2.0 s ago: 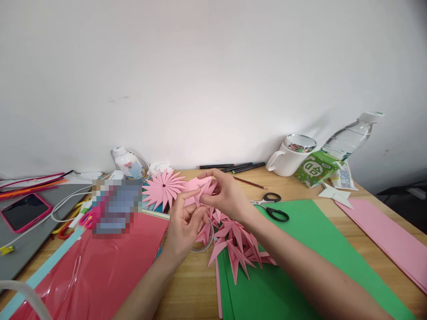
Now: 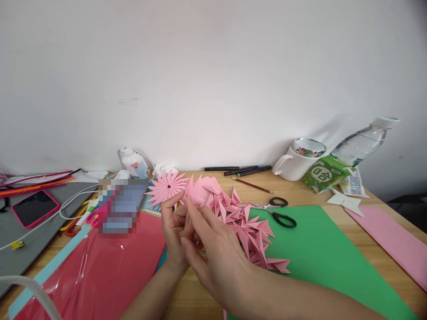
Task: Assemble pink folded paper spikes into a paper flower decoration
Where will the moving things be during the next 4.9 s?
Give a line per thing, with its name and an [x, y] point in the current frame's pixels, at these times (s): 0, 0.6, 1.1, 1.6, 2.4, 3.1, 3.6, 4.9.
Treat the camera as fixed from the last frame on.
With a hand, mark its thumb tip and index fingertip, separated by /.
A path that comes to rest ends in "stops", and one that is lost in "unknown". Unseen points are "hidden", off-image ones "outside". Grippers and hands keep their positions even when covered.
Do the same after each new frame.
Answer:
pink folded paper spike cluster: [194, 193] [195, 193] [195, 193] [195, 194] [202, 192] [198, 193] [202, 192] [212, 194]
left hand: [196, 208]/[183, 195] [195, 210]/[182, 196] [197, 210]/[183, 197] [197, 211]/[182, 198] [204, 216]/[194, 204] [200, 206]/[190, 194] [208, 206]/[186, 182] [206, 215]/[187, 188]
right hand: [188, 240]/[182, 201] [188, 242]/[183, 199] [189, 241]/[184, 200] [188, 242]/[181, 207] [208, 204]/[202, 208] [253, 163]/[245, 160] [200, 203]/[206, 174] [207, 214]/[204, 204]

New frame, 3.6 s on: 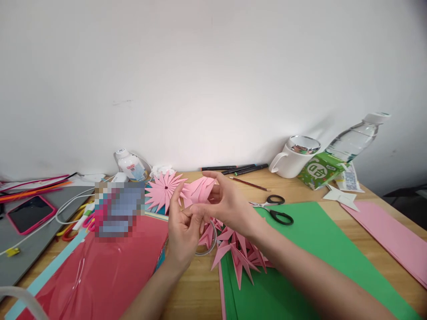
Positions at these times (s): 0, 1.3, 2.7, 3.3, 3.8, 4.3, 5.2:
pink folded paper spike cluster: [197, 193] [207, 194] [197, 190] [175, 189] [174, 189] [161, 192] [162, 193]
thin white tape roll: [203, 238] [203, 238] [203, 238] [201, 236] [199, 209] [190, 208] [192, 212]
black-handled scissors: [269, 207] [269, 207] [269, 207] [269, 207] [269, 207] [269, 207] [264, 185]
left hand: [203, 207]/[181, 183] [202, 215]/[183, 189] [205, 202]/[203, 198] [190, 198]/[189, 196] [188, 195]/[185, 197] [173, 196]/[170, 196] [177, 195]/[175, 199]
right hand: [195, 204]/[202, 175] [202, 215]/[200, 204] [199, 198]/[206, 196] [206, 222]/[207, 220] [198, 208]/[199, 206] [255, 193]/[246, 192] [274, 191]/[261, 172]

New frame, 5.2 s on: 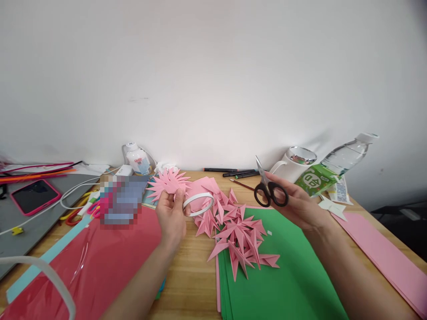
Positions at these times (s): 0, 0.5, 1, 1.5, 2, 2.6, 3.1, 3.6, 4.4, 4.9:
pink folded paper spike cluster: [171, 185] [166, 182] [189, 188] [166, 185] [165, 186] [163, 186] [165, 186] [164, 186] [153, 187] [155, 188]
thin white tape roll: [197, 204] [193, 199] [206, 203] [189, 194] [188, 193] [188, 195] [191, 196] [191, 196] [182, 199] [182, 199]
black-handled scissors: [266, 185] [246, 159] [220, 186] [218, 191] [204, 209] [213, 200] [211, 202] [214, 200] [218, 200] [203, 211]
left hand: [185, 188]/[182, 192] [178, 186]/[174, 187] [200, 193]/[197, 195] [180, 188]/[173, 191] [179, 189]/[172, 192] [174, 189]/[168, 190] [176, 190]/[170, 191] [176, 190]/[170, 191] [164, 188]/[159, 196] [166, 190]/[160, 199]
right hand: [274, 192]/[262, 175] [252, 155]/[235, 153] [215, 195]/[211, 186] [207, 199]/[208, 187] [211, 207]/[195, 209] [210, 217]/[212, 207] [213, 218]/[211, 210] [204, 220]/[211, 211] [207, 219]/[215, 203] [189, 227]/[206, 218]

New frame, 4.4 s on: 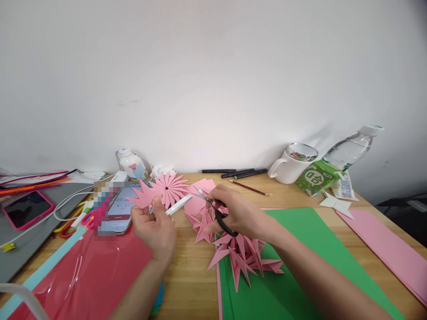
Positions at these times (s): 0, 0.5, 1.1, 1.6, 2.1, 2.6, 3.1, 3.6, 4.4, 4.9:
pink folded paper spike cluster: [146, 196] [148, 196] [151, 196] [152, 196] [153, 197] [158, 194] [174, 192] [182, 191] [179, 191] [182, 191]
thin white tape roll: [177, 206] [178, 206] [180, 206] [180, 204] [177, 208] [183, 215] [182, 228] [191, 227] [186, 233] [186, 233]
black-handled scissors: [214, 207] [198, 220] [200, 217] [203, 216] [206, 211] [244, 183] [267, 209] stops
small piece of white tape: hidden hidden hidden hidden [188, 196] [236, 175] [250, 200] [248, 200] [249, 199] [245, 201]
left hand: [157, 197]/[153, 204] [160, 197]/[154, 208] [163, 199]/[157, 205] [163, 199]/[156, 202] [163, 199]/[157, 212] [167, 196]/[160, 198] [182, 198]/[178, 204] [189, 199]/[186, 200] [183, 199]/[178, 205] [187, 198]/[179, 205]
right hand: [204, 228]/[212, 209] [185, 238]/[203, 226] [191, 234]/[206, 228] [189, 231]/[213, 224] [202, 221]/[213, 220] [254, 193]/[245, 187] [271, 205]/[259, 207] [252, 199]/[248, 199] [250, 196]/[250, 200] [251, 200]/[252, 203]

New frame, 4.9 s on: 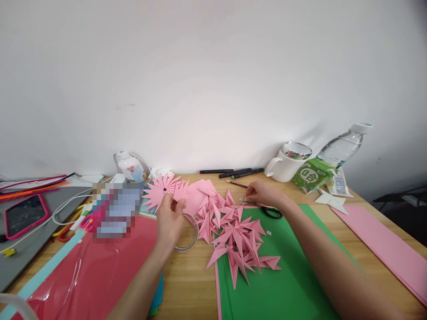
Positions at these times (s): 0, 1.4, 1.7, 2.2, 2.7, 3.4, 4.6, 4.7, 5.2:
pink folded paper spike cluster: [180, 192] [182, 193] [182, 193] [183, 194] [186, 193] [186, 201] stops
small piece of white tape: [243, 200] hidden hidden hidden [232, 188] hidden [192, 204] [191, 204] hidden
left hand: [184, 199]/[177, 206] [187, 199]/[179, 206] [187, 200]/[179, 206] [187, 201]/[181, 208] [195, 201]/[191, 203] [200, 209]/[197, 204] [199, 207]/[193, 205] stops
right hand: [248, 199]/[249, 202] [243, 197]/[243, 198] [245, 197]/[245, 200] [243, 193]/[244, 195] [233, 188]/[236, 197] [202, 206]/[199, 193] [198, 204]/[199, 211] [198, 204]/[198, 212] [199, 201]/[195, 204]

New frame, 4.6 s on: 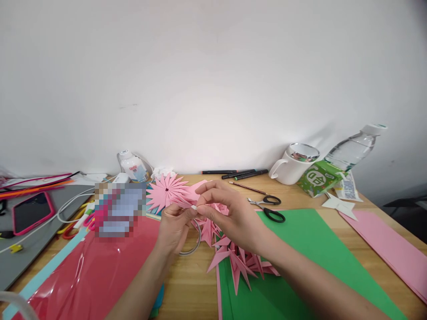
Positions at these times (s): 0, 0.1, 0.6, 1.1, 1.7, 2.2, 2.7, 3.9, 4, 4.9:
pink folded paper spike cluster: [187, 202] [187, 202] [187, 201] [186, 200] [189, 202] [194, 204] [192, 207] [190, 195] [190, 193] [193, 198]
left hand: [200, 209]/[195, 207] [201, 210]/[195, 206] [200, 208]/[195, 204] [198, 207]/[194, 203] [202, 210]/[198, 204] [204, 213]/[201, 204] [197, 210]/[193, 200] [197, 203]/[198, 205] [199, 204]/[199, 211] [198, 202]/[194, 215]
right hand: [200, 207]/[201, 214] [200, 207]/[200, 215] [201, 203]/[196, 206] [200, 202]/[195, 205] [202, 206]/[203, 178] [201, 210]/[193, 187] [199, 211]/[196, 179] [205, 205]/[199, 174] [205, 204]/[198, 174] [204, 199]/[198, 184]

